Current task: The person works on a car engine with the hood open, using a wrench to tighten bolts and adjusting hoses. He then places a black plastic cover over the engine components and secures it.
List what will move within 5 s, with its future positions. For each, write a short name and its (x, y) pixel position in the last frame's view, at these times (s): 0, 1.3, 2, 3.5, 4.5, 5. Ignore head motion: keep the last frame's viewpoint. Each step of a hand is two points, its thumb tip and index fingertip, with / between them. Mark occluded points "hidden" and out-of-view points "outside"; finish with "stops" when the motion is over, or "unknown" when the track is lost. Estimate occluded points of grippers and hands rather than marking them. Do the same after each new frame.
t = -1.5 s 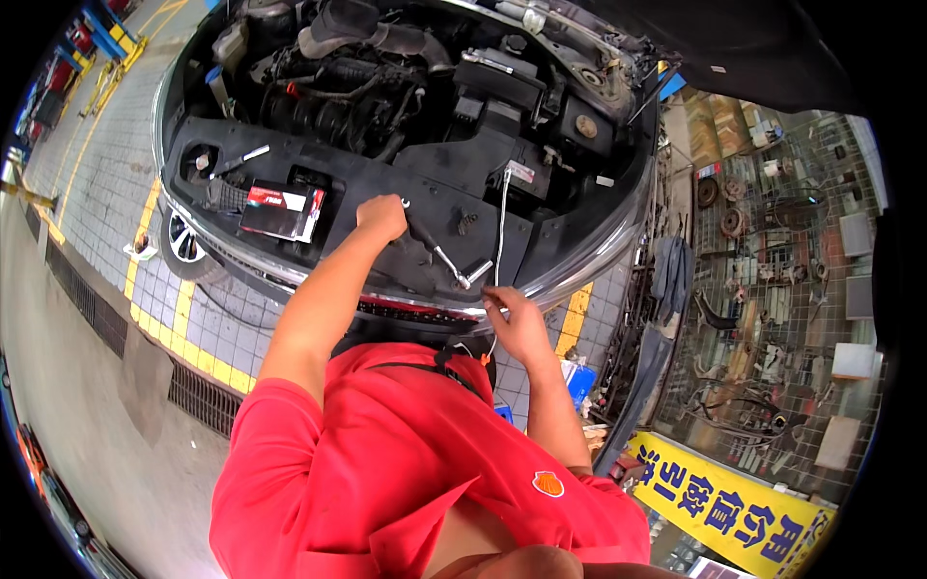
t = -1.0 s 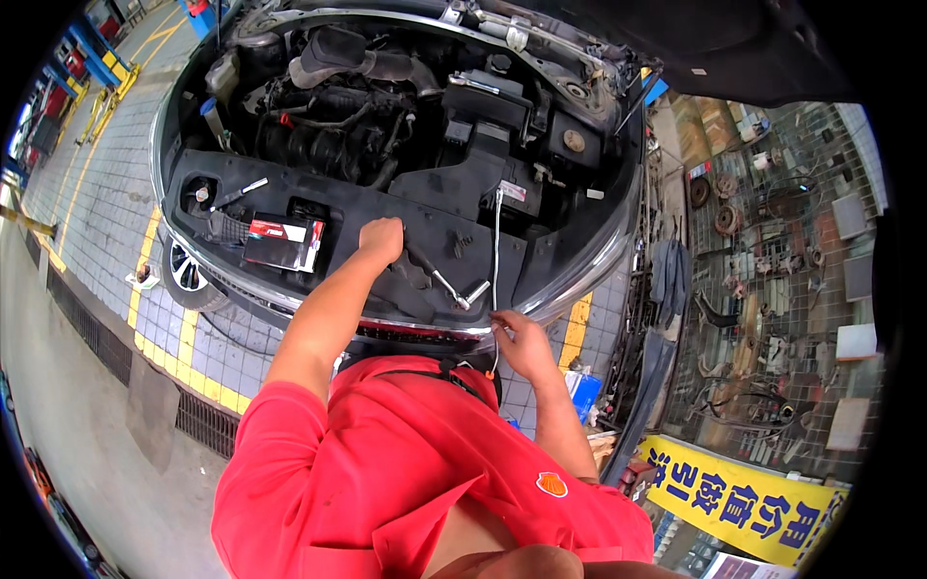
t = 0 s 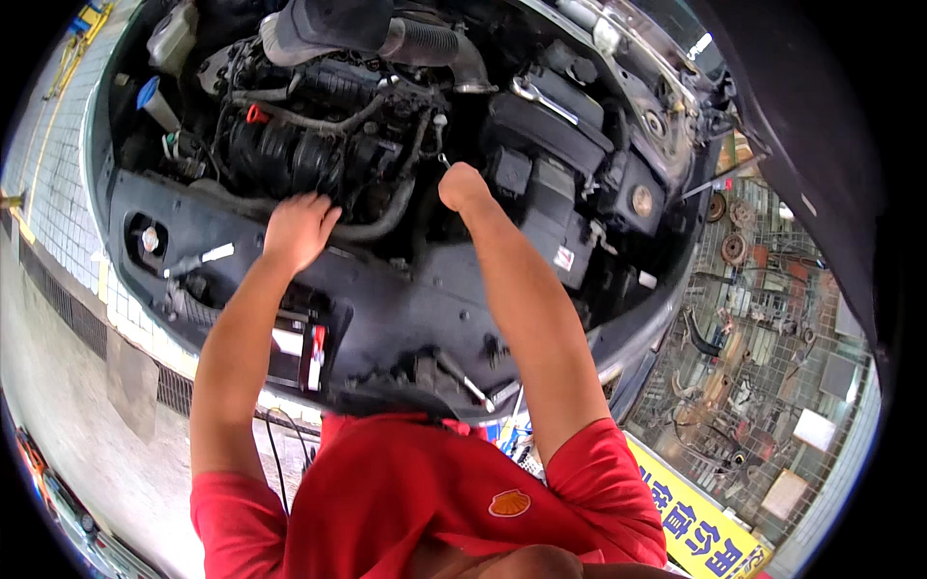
small silver wrench: (446, 164) (434, 141) (449, 144) hidden hidden hidden
left hand: (335, 213)/(324, 211) (319, 209)/(323, 203) (450, 158)/(446, 150) (452, 156)/(444, 153) (458, 157)/(451, 154) (458, 156)/(453, 153)
right hand: (446, 190)/(445, 187) (431, 141)/(422, 144) (441, 153)/(430, 157) (414, 162)/(410, 167) (423, 174)/(422, 177) (432, 181)/(434, 182)

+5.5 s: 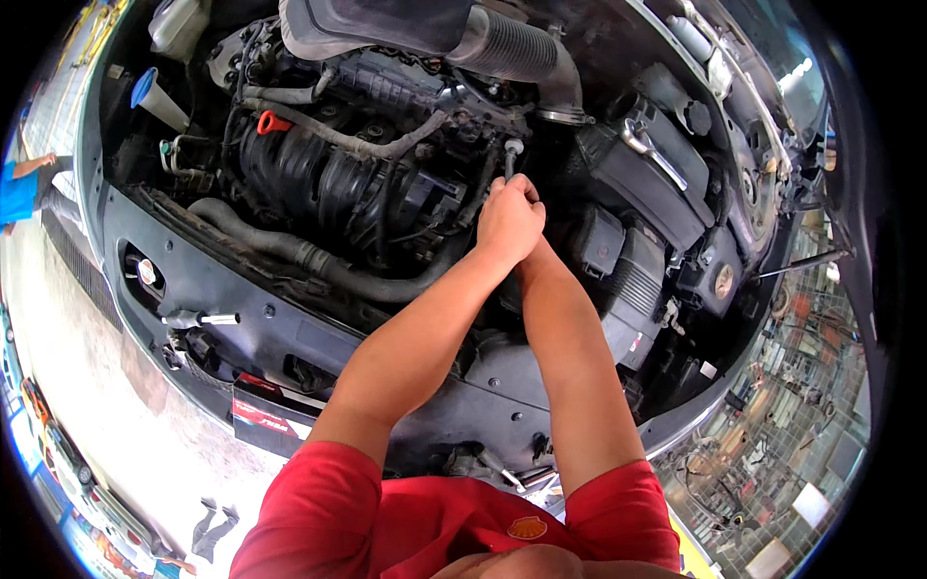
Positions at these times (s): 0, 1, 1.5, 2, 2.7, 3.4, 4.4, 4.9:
right hand: (496, 218)/(499, 214) (496, 186)/(482, 198) (493, 190)/(480, 194) (485, 184)/(476, 182) (488, 191)/(481, 190) (486, 183)/(477, 176) (488, 204)/(488, 195) (485, 207)/(485, 203)

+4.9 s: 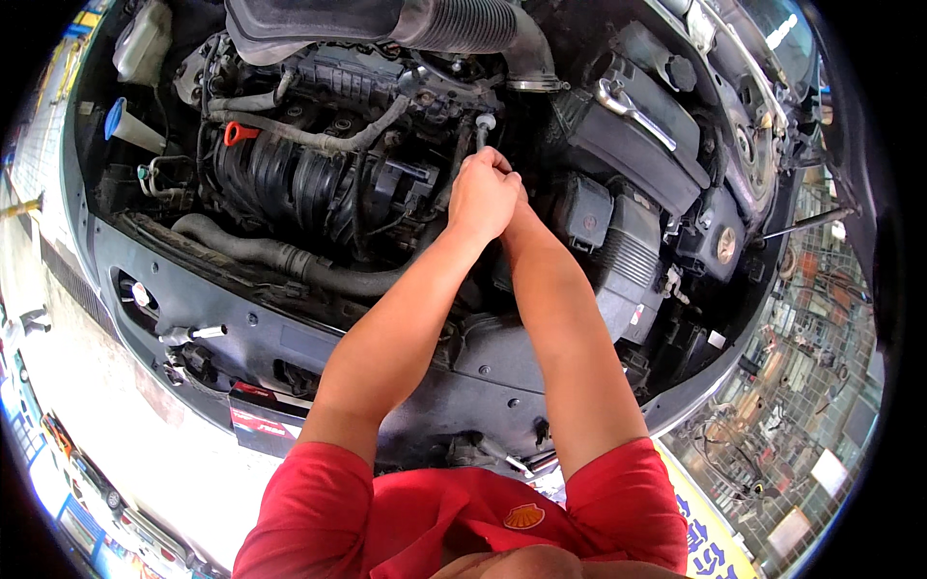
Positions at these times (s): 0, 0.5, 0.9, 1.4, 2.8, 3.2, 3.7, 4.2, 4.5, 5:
left hand: (514, 175)/(500, 172) (511, 175)/(498, 171) (511, 176)/(499, 174) (472, 151)/(458, 133) (454, 138)/(448, 117) (474, 149)/(470, 141) (443, 142)/(467, 135) (434, 140)/(459, 137) (434, 141)/(459, 136) (434, 138)/(452, 133)
right hand: (468, 188)/(469, 183) (472, 189)/(474, 187) (474, 186)/(478, 189) (465, 173)/(458, 176) (465, 177)/(458, 170) (485, 173)/(480, 172) (467, 176)/(461, 172) (458, 177)/(453, 174) (468, 181)/(460, 177) (459, 187)/(455, 181)

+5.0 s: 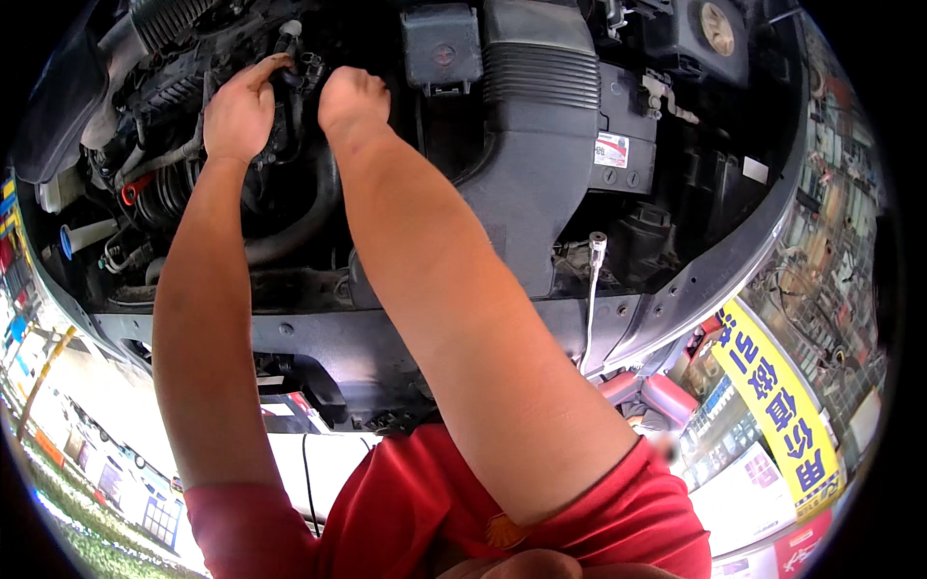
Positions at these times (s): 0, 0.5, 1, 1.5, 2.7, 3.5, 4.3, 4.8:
right hand: (340, 98)/(339, 94) (327, 91)/(338, 82) (335, 73)/(341, 68) (334, 90)/(333, 87) (339, 91)/(336, 93) (323, 84)/(323, 89) (334, 77)/(337, 76) (329, 86)/(332, 83)

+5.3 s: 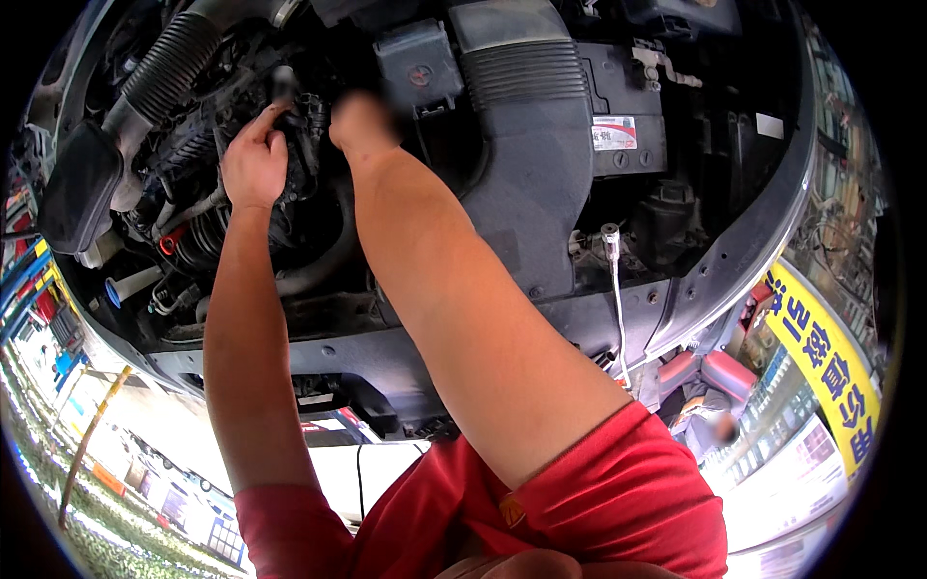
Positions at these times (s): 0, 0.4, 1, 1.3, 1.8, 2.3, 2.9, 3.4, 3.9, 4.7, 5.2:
right hand: (345, 130)/(346, 124) (355, 113)/(357, 111) (359, 121)/(355, 120) (361, 131)/(354, 127) (358, 133)/(353, 128) (347, 127)/(344, 123) (336, 120)/(337, 115) (326, 125)/(336, 115) (329, 115)/(336, 112) (349, 109)/(344, 111) (352, 99)/(357, 102)

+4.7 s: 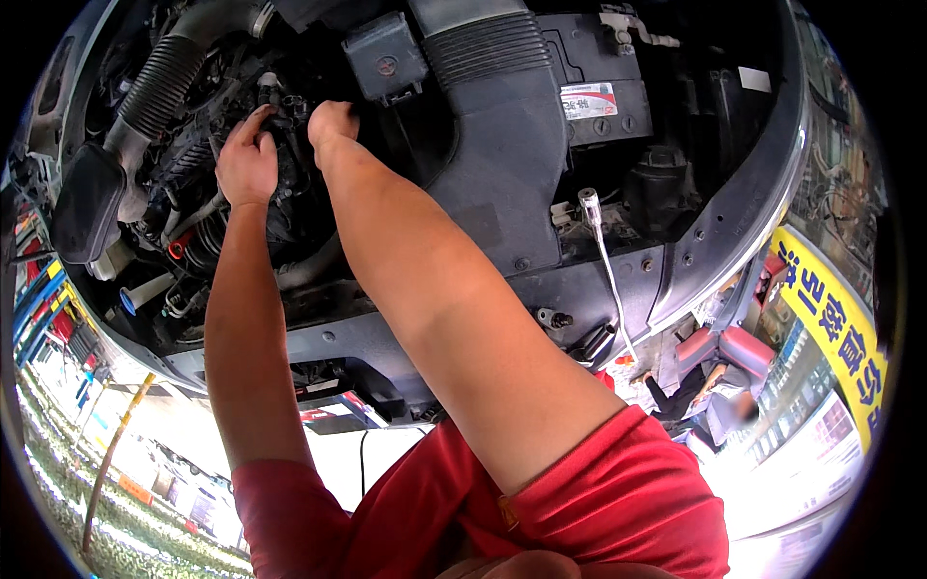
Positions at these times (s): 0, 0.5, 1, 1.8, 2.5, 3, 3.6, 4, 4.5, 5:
small silver wrench: hidden hidden hidden (359, 105) (363, 84) (358, 41) (352, 44) (352, 32) (360, 21) (358, 23)
left hand: (262, 135)/(269, 106) (262, 134)/(271, 106) (265, 129)/(274, 103) (277, 131)/(286, 92) (278, 124)/(278, 114) (310, 123)/(296, 123) (319, 126)/(300, 127) (321, 120)/(315, 117) (314, 110)/(316, 105) (316, 104)/(318, 96)
right hand: (336, 106)/(333, 109) (339, 96)/(346, 98) (349, 129)/(354, 123) (353, 96)/(357, 103) (366, 106)/(376, 119) (345, 62)/(356, 63) (337, 70)/(349, 73) (343, 64)/(359, 64) (352, 52)/(370, 56) (356, 50)/(372, 55)

